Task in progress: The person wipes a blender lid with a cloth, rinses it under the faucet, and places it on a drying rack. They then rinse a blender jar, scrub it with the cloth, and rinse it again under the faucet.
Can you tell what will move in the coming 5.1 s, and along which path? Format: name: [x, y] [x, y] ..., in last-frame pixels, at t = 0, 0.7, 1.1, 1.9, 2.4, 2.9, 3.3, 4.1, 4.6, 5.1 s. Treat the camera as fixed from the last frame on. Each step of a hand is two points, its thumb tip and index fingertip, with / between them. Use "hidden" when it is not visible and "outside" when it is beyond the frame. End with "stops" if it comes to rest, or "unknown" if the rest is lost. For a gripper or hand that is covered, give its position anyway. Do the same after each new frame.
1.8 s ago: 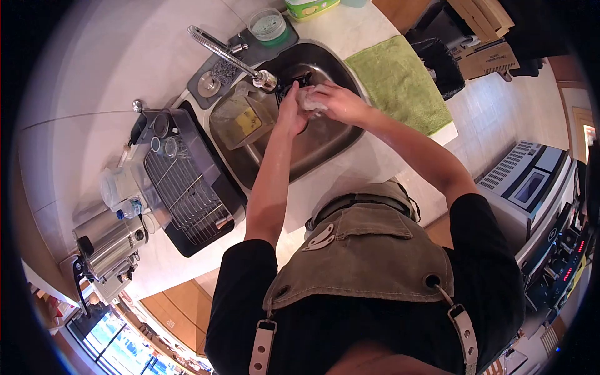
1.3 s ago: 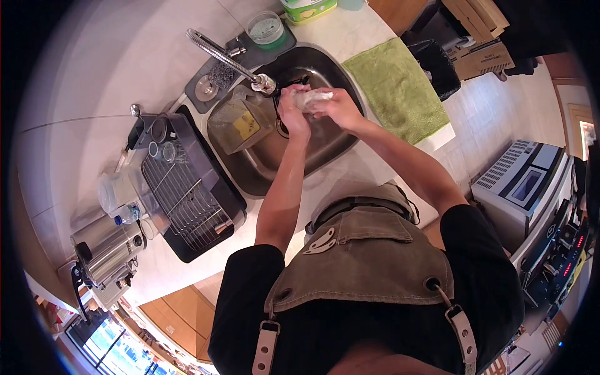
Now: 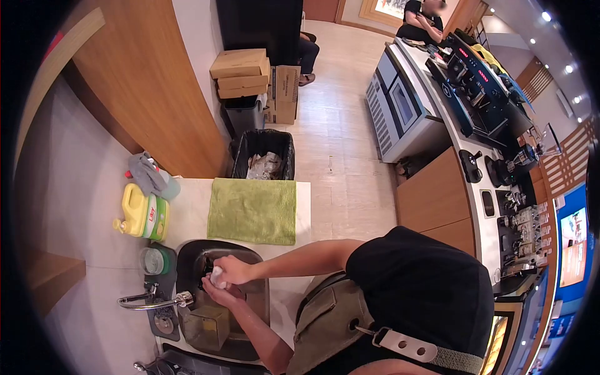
small clear lid cap: hidden [229, 288] [231, 283] hidden hidden hidden [219, 294] [219, 281] stops
left hand: [204, 278]/[209, 272] [206, 279]/[210, 276] [211, 281]/[220, 274] [208, 286]/[210, 279] [217, 285]/[220, 281] [224, 284]/[218, 279] [209, 294]/[210, 287] [204, 283]/[203, 282] [209, 284]/[214, 274] [205, 286]/[205, 278]
right hand: [220, 279]/[219, 274] [229, 282]/[224, 274] [219, 268]/[214, 259] [219, 275]/[215, 278] [218, 277]/[206, 270] [218, 277]/[215, 277] [217, 273]/[210, 263] [216, 278]/[212, 270] [212, 271]/[207, 268] [217, 282]/[210, 275]

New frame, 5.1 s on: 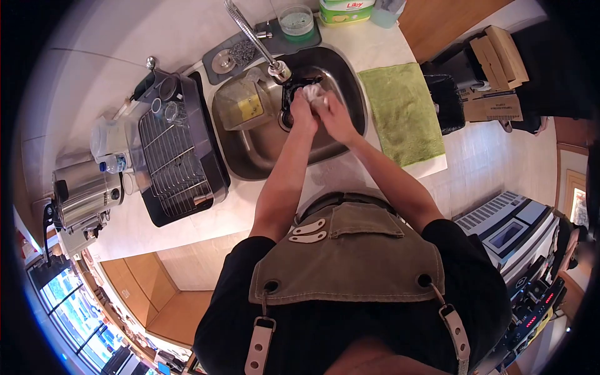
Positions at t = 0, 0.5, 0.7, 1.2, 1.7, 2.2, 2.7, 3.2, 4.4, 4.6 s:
white cloth: [314, 95] [328, 112] [344, 104] [333, 104] [330, 124] [325, 72] [303, 12] [294, 21] stops
black blender lid: [297, 91] [297, 91] [297, 91] [297, 91] [301, 95] [305, 122] [297, 128] [297, 127] [311, 101] [307, 95]
small clear lid cap: [316, 103] [327, 122] [330, 127] [329, 136] stops
left hand: [300, 88]/[310, 86] [308, 94]/[316, 96] [331, 126]/[329, 124] [303, 122]/[301, 114] [303, 117]/[305, 106] [309, 136]/[310, 137] [305, 142]/[306, 137] [310, 139]/[305, 125] [303, 87]/[308, 89] [287, 91]/[300, 84]
right hand: [319, 102]/[321, 91] [332, 109]/[331, 105] [340, 106]/[339, 97] [336, 109]/[331, 94] [324, 120]/[319, 116] [325, 71]/[319, 59] [306, 12]/outside [287, 10]/[281, 7] [309, 74]/[315, 65] [327, 86]/[325, 82]

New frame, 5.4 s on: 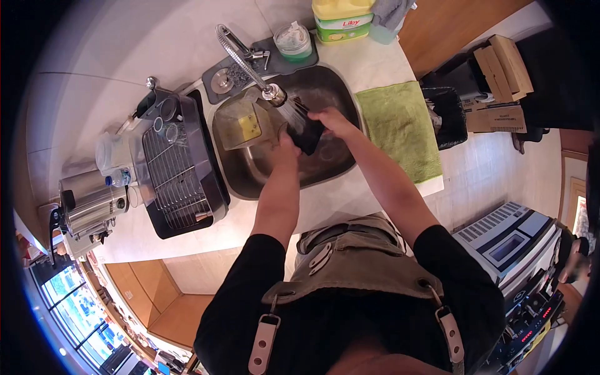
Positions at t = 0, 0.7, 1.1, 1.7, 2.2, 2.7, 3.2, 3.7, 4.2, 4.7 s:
black blender lid: [305, 129] [308, 102] [307, 112] [301, 146] [304, 129] [307, 132] [306, 132] [308, 140] [303, 131] [307, 138]
left hand: [282, 129]/[292, 126] [304, 99]/[311, 99] [298, 109]/[298, 112] [300, 144]/[297, 149] [297, 136]/[302, 130] [295, 121]/[297, 117] [294, 121]/[294, 118] [289, 124]/[296, 126] [306, 139]/[300, 125] [296, 122]/[297, 121]
right hand: [308, 115]/[309, 118] [325, 121]/[317, 112] [323, 121]/[316, 115] [277, 113]/[271, 102] [307, 120]/[309, 122] [311, 136]/[313, 119] [303, 141]/[312, 118] [302, 139]/[311, 120] [299, 120]/[301, 120] [309, 141]/[311, 123]

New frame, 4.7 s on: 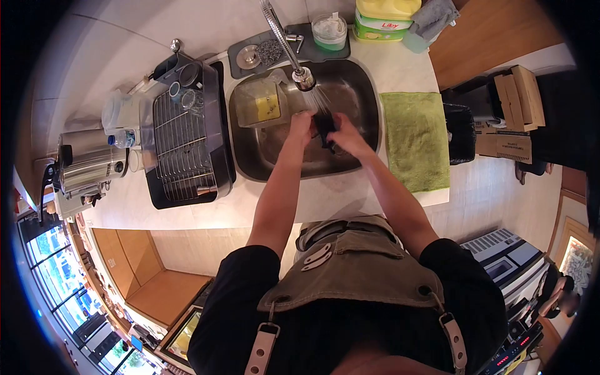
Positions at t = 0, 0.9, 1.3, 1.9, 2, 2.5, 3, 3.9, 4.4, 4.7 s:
black blender lid: [324, 128] [321, 117] [327, 112] [314, 116] [314, 119] [322, 107] [330, 114] [328, 127] [326, 129] [324, 121]
left hand: [316, 111]/[317, 110] [298, 119]/[306, 112] [311, 103]/[321, 103] [313, 125]/[302, 118] [315, 130]/[305, 123] [316, 115]/[308, 106] [318, 100]/[320, 95] [317, 117]/[318, 116] [318, 123]/[321, 123] [313, 110]/[314, 110]
right hand: [326, 132]/[331, 115] [337, 110]/[335, 113] [340, 126]/[332, 113] [333, 113]/[332, 108] [330, 120]/[330, 114] [338, 111]/[337, 105] [338, 133]/[341, 113] [322, 111]/[324, 108] [320, 113]/[330, 104] [321, 130]/[328, 114]

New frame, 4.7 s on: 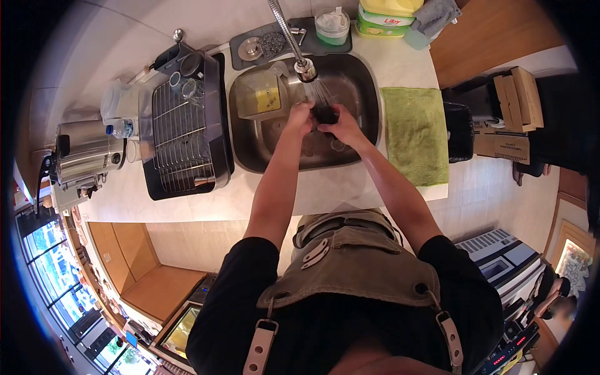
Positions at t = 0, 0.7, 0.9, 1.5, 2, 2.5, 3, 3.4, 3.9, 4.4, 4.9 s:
black blender lid: [324, 113] [323, 118] [324, 113] [321, 110] [323, 105] [324, 98] [316, 99] [319, 95] [302, 126] [193, 134] [197, 137]
left hand: [314, 102]/[315, 103] [316, 104]/[317, 104] [321, 116]/[320, 110] [302, 104]/[313, 103] [305, 95]/[320, 93] [304, 102]/[314, 100] [301, 107]/[303, 102] [302, 98]/[306, 94] [311, 150]/[308, 120] [188, 187]/[181, 157] [186, 170]/[193, 153]
right hand: [322, 122]/[328, 107] [329, 115]/[327, 107] [318, 103]/[317, 99] [336, 101]/[338, 98] [338, 121]/[327, 99] [342, 100]/[346, 85] [337, 101]/[340, 89] [342, 97]/[340, 84] [324, 101]/[317, 101] [334, 132]/[332, 126] [328, 135]/[329, 126]

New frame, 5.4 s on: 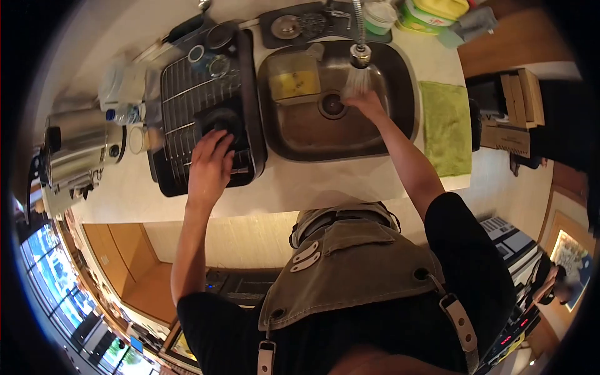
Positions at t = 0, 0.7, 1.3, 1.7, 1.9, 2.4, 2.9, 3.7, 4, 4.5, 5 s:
small clear lid cap: [352, 97] [359, 89] [357, 84] [353, 87] [351, 85] [355, 79] [354, 79] [356, 82] [358, 84] [346, 117] [365, 117]
left hand: [228, 153]/[231, 137] [346, 84]/[355, 77] [343, 80]/[350, 72] [331, 89]/[339, 84] [331, 91]/[339, 86] [333, 84]/[341, 78] [332, 80]/[341, 71] [347, 78]/[351, 75] [368, 90]/[349, 78] [355, 124]/[331, 114] [371, 127]/[356, 111]
right hand: [347, 101]/[350, 94] [363, 95]/[364, 79] [364, 91]/[362, 75] [361, 95]/[359, 77] [357, 94]/[360, 74] [364, 91]/[367, 69] [361, 87]/[361, 66] [367, 86]/[365, 75] [386, 87]/[380, 82] [356, 70]/[344, 67] [380, 33]/[373, 41]

